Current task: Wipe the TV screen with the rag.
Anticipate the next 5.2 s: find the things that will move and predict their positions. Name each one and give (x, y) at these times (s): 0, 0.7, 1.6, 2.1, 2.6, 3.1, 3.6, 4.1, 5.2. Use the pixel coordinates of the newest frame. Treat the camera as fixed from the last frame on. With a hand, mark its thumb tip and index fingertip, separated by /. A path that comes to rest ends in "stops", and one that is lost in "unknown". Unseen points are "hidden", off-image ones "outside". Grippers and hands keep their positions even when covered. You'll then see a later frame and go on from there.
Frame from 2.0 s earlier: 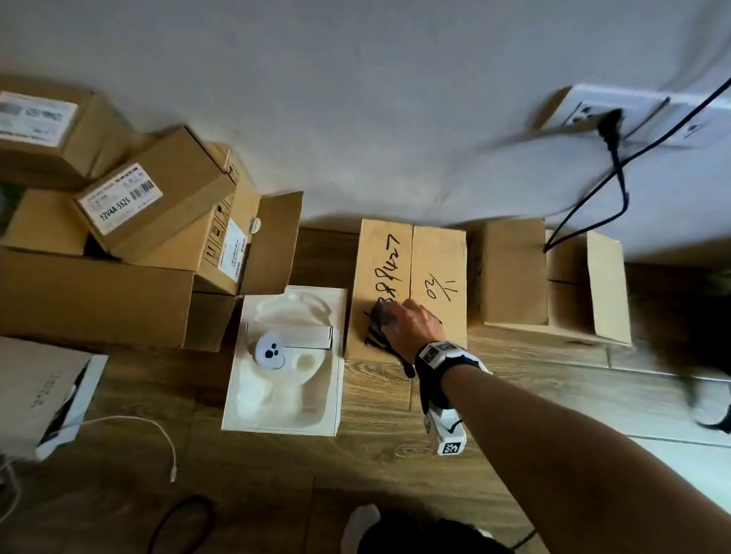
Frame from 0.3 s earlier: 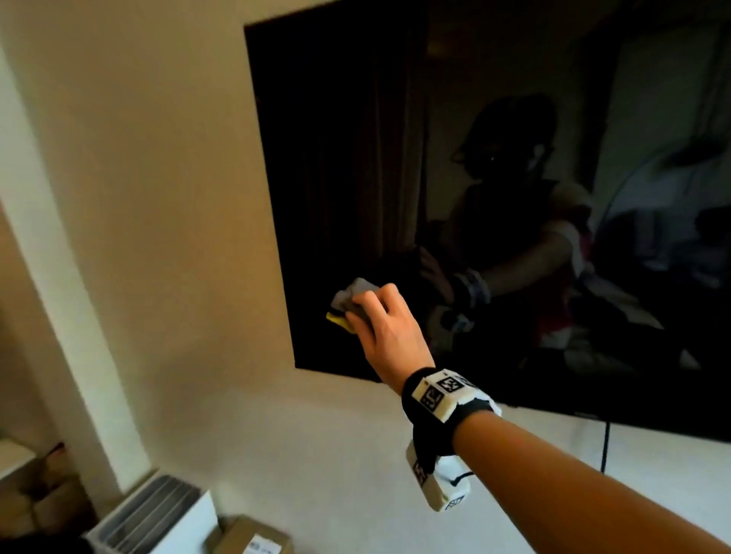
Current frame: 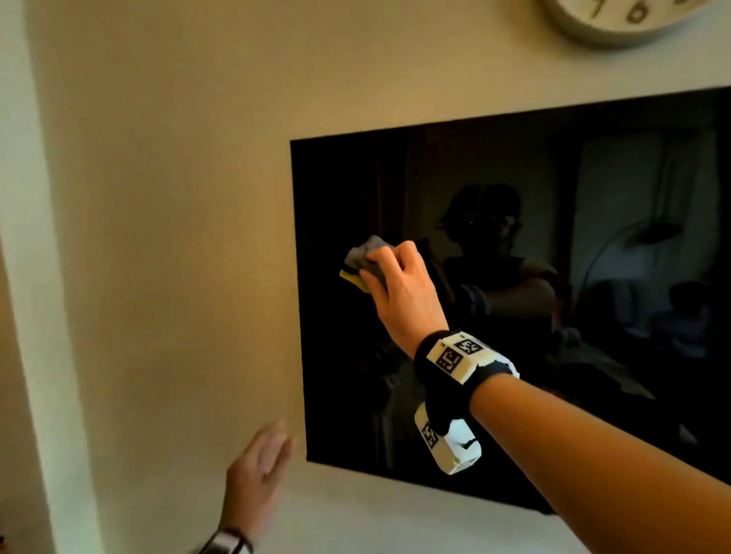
gray and yellow rag: hidden (340, 164) (364, 158) (400, 159) (436, 152) (451, 163) (518, 157) (603, 136) outside

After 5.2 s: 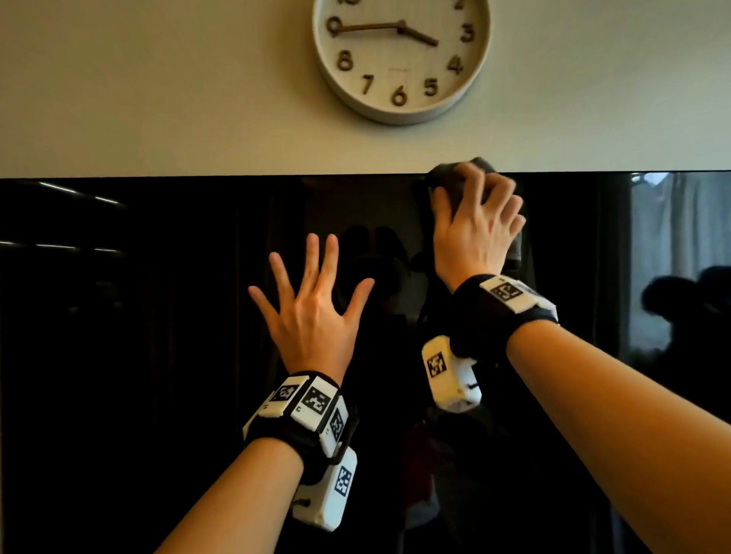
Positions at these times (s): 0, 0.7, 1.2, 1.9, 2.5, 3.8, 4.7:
gray and yellow rag: (474, 200) (491, 222) (585, 209) (612, 213) (677, 209) outside outside
left hand: (369, 281)/(329, 242) (418, 282)/(371, 240) (516, 307)/(455, 258) (511, 308)/(453, 263) (623, 300)/(578, 256) (627, 306)/(584, 262) (644, 412)/(596, 349)
right hand: (435, 194)/(454, 175) (478, 215)/(490, 193) (550, 212)/(559, 190) (596, 205)/(609, 187) (668, 196)/(679, 178) outside (720, 296)/outside

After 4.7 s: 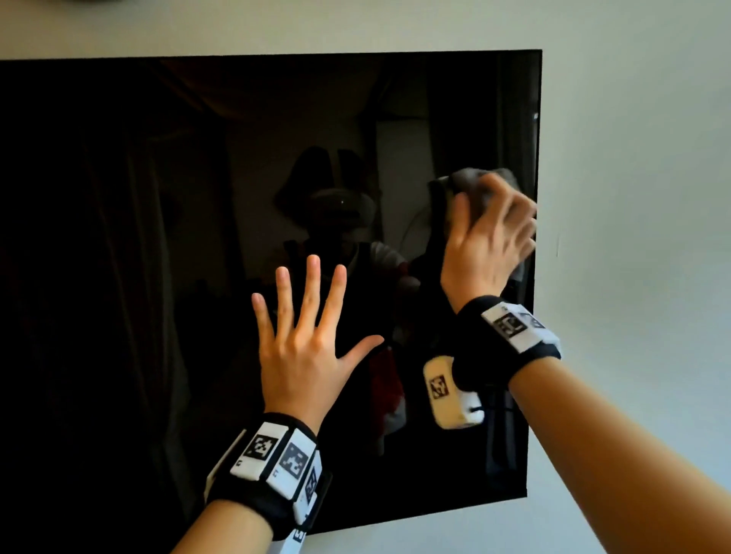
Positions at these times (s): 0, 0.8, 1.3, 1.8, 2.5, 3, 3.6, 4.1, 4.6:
gray and yellow rag: (484, 208) (329, 238) (347, 212) (261, 235) (176, 223) (106, 257) outside outside outside
left hand: (374, 334)/(333, 273) (231, 337)/(168, 267) (229, 333)/(171, 268) (165, 348)/(124, 278) (70, 357)/(29, 285) (12, 374)/outside outside outside outside
right hand: (452, 206)/(471, 192) (308, 231)/(329, 210) (315, 203)/(343, 192) (239, 220)/(268, 202) (142, 214)/(178, 198) (74, 261)/(103, 236) outside outside outside

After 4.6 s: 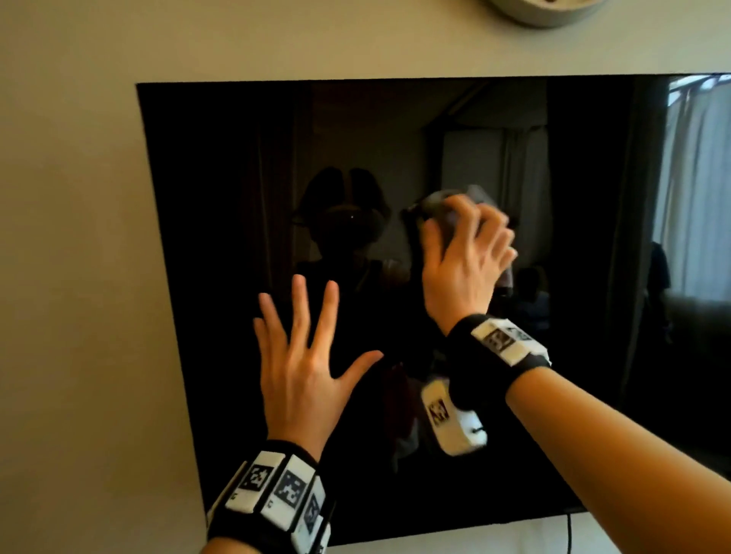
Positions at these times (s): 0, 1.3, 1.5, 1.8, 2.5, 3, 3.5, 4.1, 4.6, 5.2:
gray and yellow rag: (461, 222) (295, 244) (300, 221) (276, 225) (224, 297) (269, 287) (355, 307) (393, 338) (420, 355) (491, 344)
left hand: (372, 352)/(323, 290) (305, 417)/(274, 349) (305, 414)/(273, 348) (301, 419)/(269, 355) (306, 478)/(282, 412) (305, 477)/(280, 414) (304, 459)/(265, 403) (317, 442)/(268, 397) (318, 442)/(269, 400) (330, 436)/(278, 394)
right hand: (424, 231)/(441, 210) (265, 258)/(272, 230) (264, 233)/(277, 207) (231, 253)/(239, 224) (193, 324)/(190, 295) (235, 318)/(239, 290) (331, 315)/(340, 293) (366, 349)/(380, 328) (386, 363)/(402, 344) (450, 351)/(468, 334)

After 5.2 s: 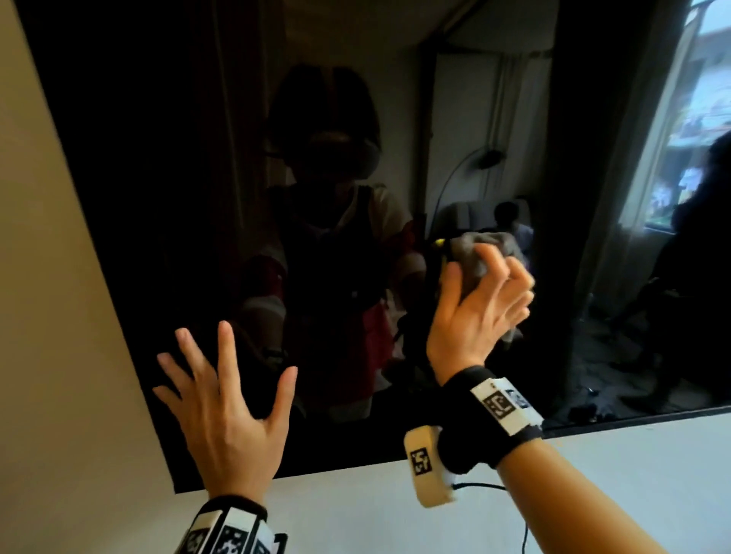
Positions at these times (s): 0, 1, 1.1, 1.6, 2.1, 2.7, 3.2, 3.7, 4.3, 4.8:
gray and yellow rag: (484, 267) (535, 276) (540, 275) (590, 274) (625, 274) (639, 288) (705, 269) outside outside outside
left hand: (299, 368)/(237, 323) (411, 338)/(379, 293) (411, 337)/(379, 293) (415, 334)/(380, 290) (544, 332)/(510, 284) (542, 332)/(504, 288) (551, 331)/(511, 285) (622, 316)/(601, 274) (621, 315)/(599, 276) (636, 311)/(615, 271)
right hand: (436, 275)/(458, 257) (499, 284)/(519, 264) (507, 283)/(526, 261) (544, 273)/(566, 259) (595, 279)/(610, 257) (609, 294)/(622, 272) (660, 268)/(677, 251) (724, 262)/outside (730, 290)/outside outside

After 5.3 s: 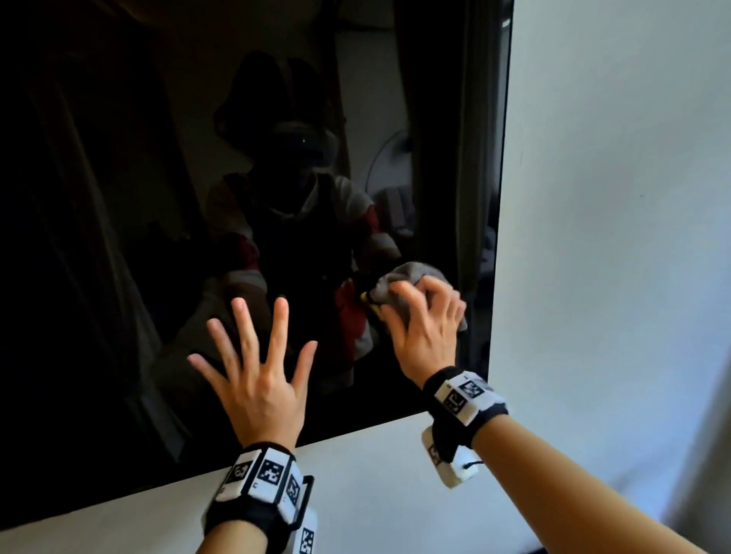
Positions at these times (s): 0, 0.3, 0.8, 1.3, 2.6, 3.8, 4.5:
gray and yellow rag: (416, 294) (440, 304) (474, 323) (479, 368) (386, 387) (165, 443) (57, 466)
left hand: (309, 342)/(278, 303) (310, 339)/(275, 302) (376, 364)/(353, 323) (377, 363)/(352, 324) (265, 425)/(238, 383) (65, 488)/(46, 445) outside
right hand: (388, 302)/(400, 281) (417, 308)/(432, 291) (452, 328)/(466, 316) (447, 366)/(463, 357) (371, 388)/(392, 380) (137, 443)/(173, 427) (27, 469)/(56, 456)

